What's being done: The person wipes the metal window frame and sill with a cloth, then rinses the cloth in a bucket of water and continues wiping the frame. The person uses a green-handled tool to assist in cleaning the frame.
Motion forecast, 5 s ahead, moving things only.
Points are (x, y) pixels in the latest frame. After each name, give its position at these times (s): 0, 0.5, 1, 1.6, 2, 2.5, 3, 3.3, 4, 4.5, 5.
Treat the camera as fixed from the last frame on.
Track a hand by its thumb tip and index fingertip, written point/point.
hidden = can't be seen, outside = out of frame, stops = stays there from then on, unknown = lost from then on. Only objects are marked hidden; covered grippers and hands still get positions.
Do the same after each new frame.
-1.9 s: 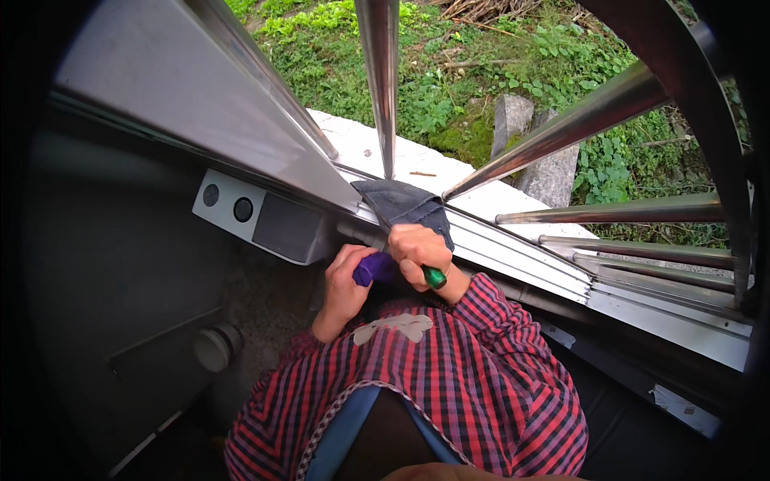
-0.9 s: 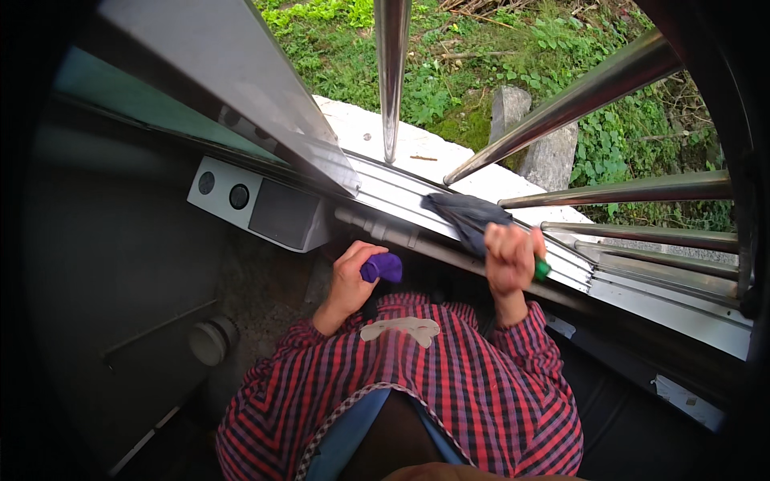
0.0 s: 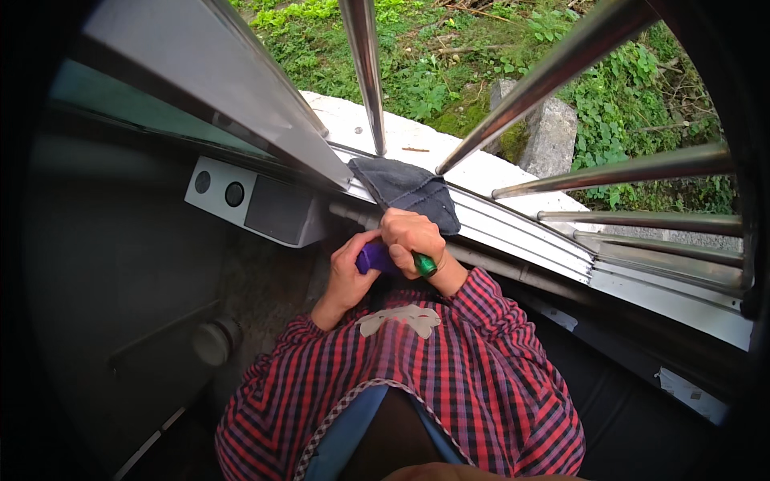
dark grey cloth: (407, 192) (497, 248) (498, 223) (381, 140) (385, 142) (507, 205) (548, 234) (544, 235) (537, 235) (555, 240) (555, 240)
purple cloth: (374, 257) (386, 277) (352, 273) (323, 294) (319, 284) (317, 279) (352, 282) (342, 288) (347, 276) (408, 276) (531, 327)
green-handled screwdriver: (416, 255) (527, 331) (355, 268) (331, 277) (324, 262) (329, 260) (359, 258) (350, 266) (353, 254) (423, 264) (541, 323)
left hand: (381, 262)/(381, 235) (387, 286)/(399, 241) (321, 230)/(345, 259) (286, 258)/(308, 270) (292, 248)/(311, 261) (294, 240)/(310, 254) (333, 238)/(348, 252) (325, 246)/(341, 259) (338, 233)/(347, 248) (406, 232)/(415, 255) (545, 311)/(543, 317)
right hand: (396, 242)/(409, 251) (505, 307)/(506, 319) (501, 244)/(514, 215) (359, 154)/(354, 133) (357, 167)/(355, 159) (476, 230)/(476, 212) (537, 248)/(531, 228) (525, 249)/(525, 237) (504, 253)/(504, 240) (484, 275)/(496, 244) (542, 344)/(549, 293)

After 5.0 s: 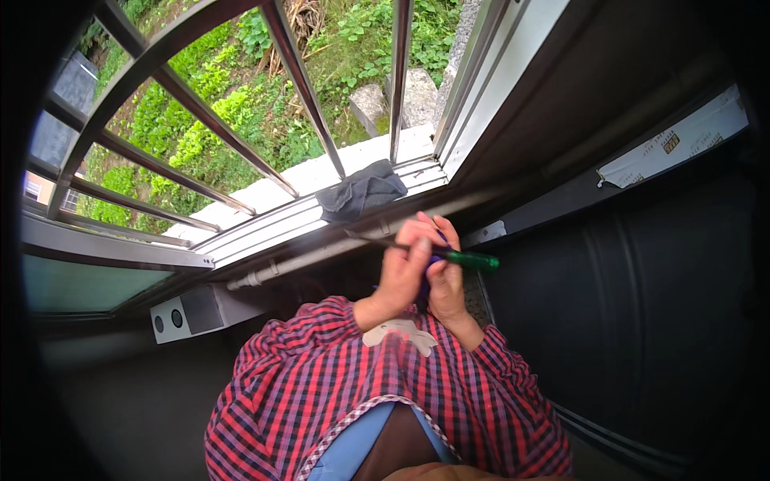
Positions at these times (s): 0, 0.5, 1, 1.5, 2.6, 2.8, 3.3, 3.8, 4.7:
purple cloth: (430, 262) (488, 283) (487, 283) (488, 282) (481, 279) (485, 279) (483, 280) (475, 279) (476, 276)
green-handled screwdriver: (438, 251) (517, 272) (514, 272) (518, 271) (513, 265) (512, 265) (510, 268) (505, 267) (504, 259)
left hand: (427, 239)/(438, 245) (400, 191)/(406, 183) (403, 175)/(418, 171) (406, 151)/(409, 147) (405, 163)/(410, 156) (407, 164)/(414, 157) (407, 159)/(405, 156) (393, 130)/(396, 112) (393, 176)/(399, 156)
right hand: (441, 271)/(434, 219) (523, 260)/(511, 259) (519, 260)/(507, 261) (522, 259)/(510, 259) (518, 251)/(505, 251) (517, 252)/(504, 251) (515, 254)/(503, 253) (510, 253)/(497, 253) (505, 246)/(493, 246)

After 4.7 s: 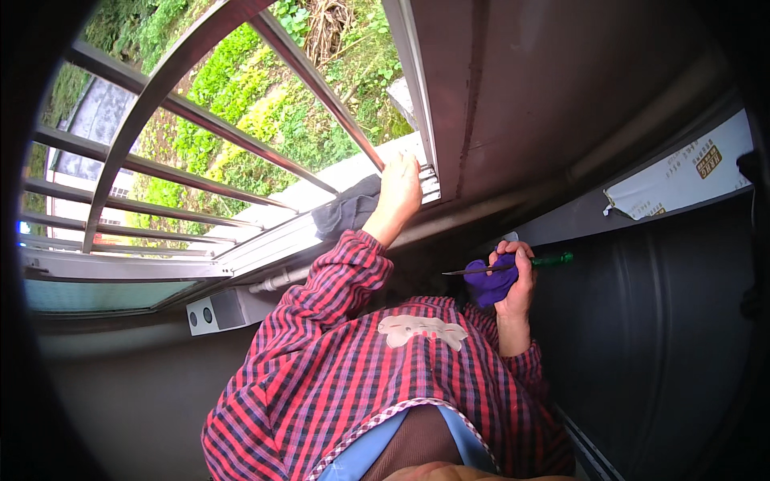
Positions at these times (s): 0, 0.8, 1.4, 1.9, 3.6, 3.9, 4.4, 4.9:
dark grey cloth: (349, 208) (349, 208) (349, 208) (356, 200) (395, 195) (406, 188) (393, 193) (375, 199)
green-handled screwdriver: (520, 265) (521, 266) (521, 268) (522, 270) (517, 275) (516, 274) (522, 278) (530, 287)
left hand: (408, 177)/(413, 157) (413, 137)/(408, 102) (416, 213)/(425, 186) (368, 205)/(362, 198) (419, 204)/(428, 190) (446, 191)/(451, 183) (396, 211)/(396, 187) (400, 222)/(388, 188)
right hand: (521, 251)/(509, 251) (525, 253)/(512, 251) (523, 255)/(513, 254) (523, 256)/(513, 255) (519, 262)/(508, 261) (516, 262)/(506, 262) (525, 264)/(514, 262) (537, 273)/(527, 270)

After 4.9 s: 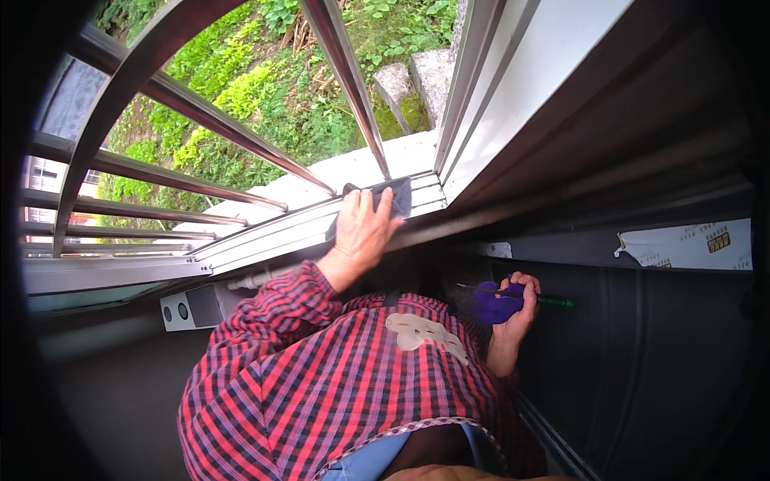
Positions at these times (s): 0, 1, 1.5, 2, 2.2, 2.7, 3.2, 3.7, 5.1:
dark grey cloth: (380, 200) (414, 182) (362, 208) (411, 183) (386, 188) (415, 173) (416, 161) (345, 216) (345, 216)
purple cloth: (493, 302) (475, 293) (473, 297) (491, 292) (475, 297) (485, 299) (482, 295) (465, 277) (427, 192)
green-handled screwdriver: (525, 298) (518, 282) (509, 285) (519, 285) (512, 286) (521, 293) (522, 286) (456, 255) (344, 263)
left hand: (398, 223)/(389, 188) (389, 156)/(387, 148) (401, 208)/(406, 191) (393, 162)/(405, 149) (381, 202)/(390, 189) (441, 205)/(448, 184) (392, 145)/(382, 129) (297, 216)/(299, 183) (334, 290)/(326, 278)
right hand: (532, 285)/(522, 281) (522, 268)/(512, 266) (512, 271)/(502, 270) (523, 272)/(514, 269) (516, 274)/(506, 272) (523, 279)/(514, 276) (527, 272)/(516, 270) (455, 268)/(461, 266) (406, 220)/(406, 209)

